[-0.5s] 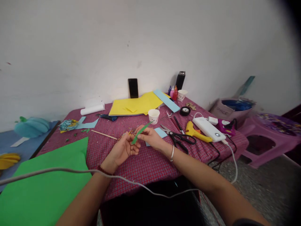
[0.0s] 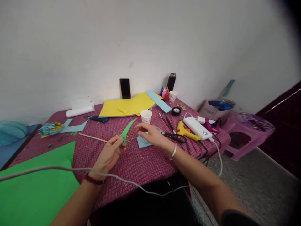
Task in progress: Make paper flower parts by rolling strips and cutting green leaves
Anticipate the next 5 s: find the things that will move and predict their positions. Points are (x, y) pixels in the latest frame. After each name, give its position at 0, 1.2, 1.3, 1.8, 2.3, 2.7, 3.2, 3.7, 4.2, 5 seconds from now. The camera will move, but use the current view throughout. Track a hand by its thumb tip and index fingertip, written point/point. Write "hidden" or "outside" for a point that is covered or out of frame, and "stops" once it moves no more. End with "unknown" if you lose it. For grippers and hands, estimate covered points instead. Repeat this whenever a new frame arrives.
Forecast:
black-handled scissors: (172, 136) (140, 146) (139, 146) (136, 148) (137, 148) (140, 144) (146, 152) (141, 157) (140, 155) (142, 153)
small green paper leaf piece: (124, 138) (119, 139) (118, 139) (117, 139) (117, 141) (119, 140) (119, 137) (117, 134) (116, 136) (121, 135)
tapered green paper strip: (129, 126) (116, 128) (115, 128) (115, 130) (115, 134) (121, 136) (129, 139) stops
left hand: (123, 139)/(122, 141) (120, 136)/(119, 138) (119, 136)/(119, 139) (118, 136)/(118, 140) (119, 137)/(118, 141) (121, 136)/(120, 139) (118, 137)/(116, 139) (115, 135)/(113, 138) (114, 137)/(114, 138) (121, 137)/(118, 139)
right hand: (139, 133)/(135, 130) (143, 151)/(139, 143) (143, 151)/(140, 145) (141, 152)/(139, 149) (141, 152)/(138, 148) (142, 149)/(139, 141) (153, 159)/(144, 149) (148, 158)/(139, 156) (148, 156)/(140, 156) (149, 152)/(142, 155)

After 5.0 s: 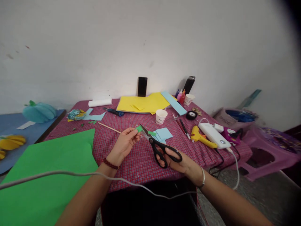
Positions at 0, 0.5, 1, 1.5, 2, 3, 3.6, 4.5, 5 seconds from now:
black-handled scissors: (160, 148) (159, 147) (165, 152) stops
small green paper leaf piece: (139, 129) (139, 129) (138, 127) (148, 138) (145, 130) (145, 133) (146, 134) (144, 134) (144, 136)
left hand: (139, 130)/(136, 131) (140, 131)/(137, 133) (139, 130)/(136, 132) (142, 144)/(143, 139) (138, 128)/(141, 131) (146, 135)/(144, 133) (146, 135)/(144, 135) (146, 135)/(142, 134) (145, 131)/(144, 137)
right hand: (166, 149)/(157, 150) (162, 149)/(156, 152) (176, 158)/(167, 151) (149, 131)/(150, 140) (147, 130)/(149, 132) (147, 135)/(148, 132) (148, 136)/(148, 133) (144, 134)/(146, 137) (145, 134)/(148, 136)

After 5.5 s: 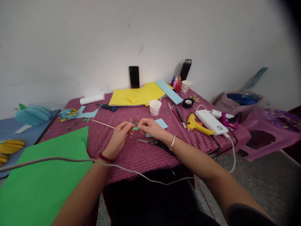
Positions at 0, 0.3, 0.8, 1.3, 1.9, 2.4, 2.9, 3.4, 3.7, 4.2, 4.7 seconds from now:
black-handled scissors: (159, 144) (159, 144) (159, 144) (159, 144) (159, 144) (159, 144) (159, 144) (159, 144) (159, 144) (162, 145) (154, 138)
small green paper leaf piece: (135, 128) (137, 128) (136, 129) (134, 127) (136, 126) (135, 127) (135, 128) (135, 128) (125, 125) (123, 122) (115, 120)
left hand: (132, 125)/(133, 128) (136, 130)/(135, 131) (133, 130)/(136, 131) (136, 128)/(135, 130) (128, 123)/(131, 126) (130, 124)/(131, 128) (136, 130)/(134, 131) (137, 130)/(135, 131) (127, 125)/(124, 127) (123, 123)/(121, 125) (119, 121)/(116, 124)
right hand: (137, 127)/(140, 129) (136, 126)/(141, 127) (137, 128)/(141, 130) (137, 128)/(139, 130) (138, 130)/(140, 132) (139, 130)/(141, 132) (138, 131)/(140, 133) (138, 132)/(140, 133) (148, 124)/(148, 127) (171, 149)/(164, 141) (160, 146)/(155, 134)

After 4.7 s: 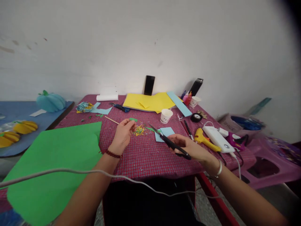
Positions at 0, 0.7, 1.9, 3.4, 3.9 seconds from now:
black-handled scissors: (169, 143) (147, 132) stops
left hand: (137, 121)/(133, 123) (130, 119)/(127, 120) (133, 120)/(130, 122) (134, 120)/(131, 123) (136, 121)/(133, 124)
right hand: (173, 151)/(167, 139) (150, 138)/(142, 130) (147, 139)/(142, 131) stops

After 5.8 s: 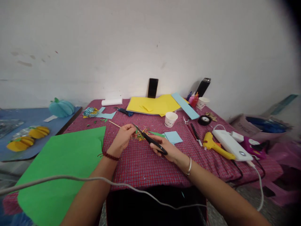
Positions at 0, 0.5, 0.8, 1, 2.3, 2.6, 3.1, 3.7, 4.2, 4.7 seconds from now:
black-handled scissors: (150, 139) (150, 139) (151, 139) (150, 140) (150, 140) (152, 138) (162, 161) stops
small green paper leaf piece: (135, 128) (135, 128) (136, 128) (136, 127) (135, 129) (135, 128) (137, 127) (142, 132) stops
left hand: (138, 129)/(136, 132) (137, 129)/(135, 132) (138, 129)/(135, 132) (138, 128)/(136, 131) (139, 130)/(135, 133) (137, 127)/(133, 130) (138, 129)/(136, 129) (144, 133)/(143, 132) (145, 134)/(144, 133) (145, 132)/(146, 132)
right hand: (149, 144)/(145, 137) (150, 145)/(145, 137) (150, 144)/(146, 138) (149, 144)/(146, 137) (150, 144)/(145, 138) (150, 143)/(147, 135) (166, 158)/(162, 156) (144, 133)/(145, 137) stops

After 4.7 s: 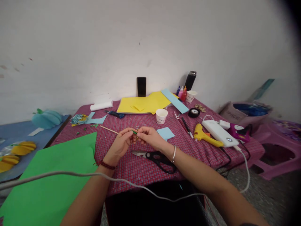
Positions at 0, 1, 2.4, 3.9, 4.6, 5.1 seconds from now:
left hand: (135, 133)/(136, 133) (128, 125)/(134, 133) (138, 134)/(135, 135) (135, 129)/(137, 137) (137, 134)/(135, 139) (140, 135)/(136, 134)
right hand: (136, 134)/(138, 138) (137, 134)/(140, 137) (138, 136)/(140, 137) (139, 135)/(141, 135) (142, 128)/(142, 131) (138, 135)/(141, 136)

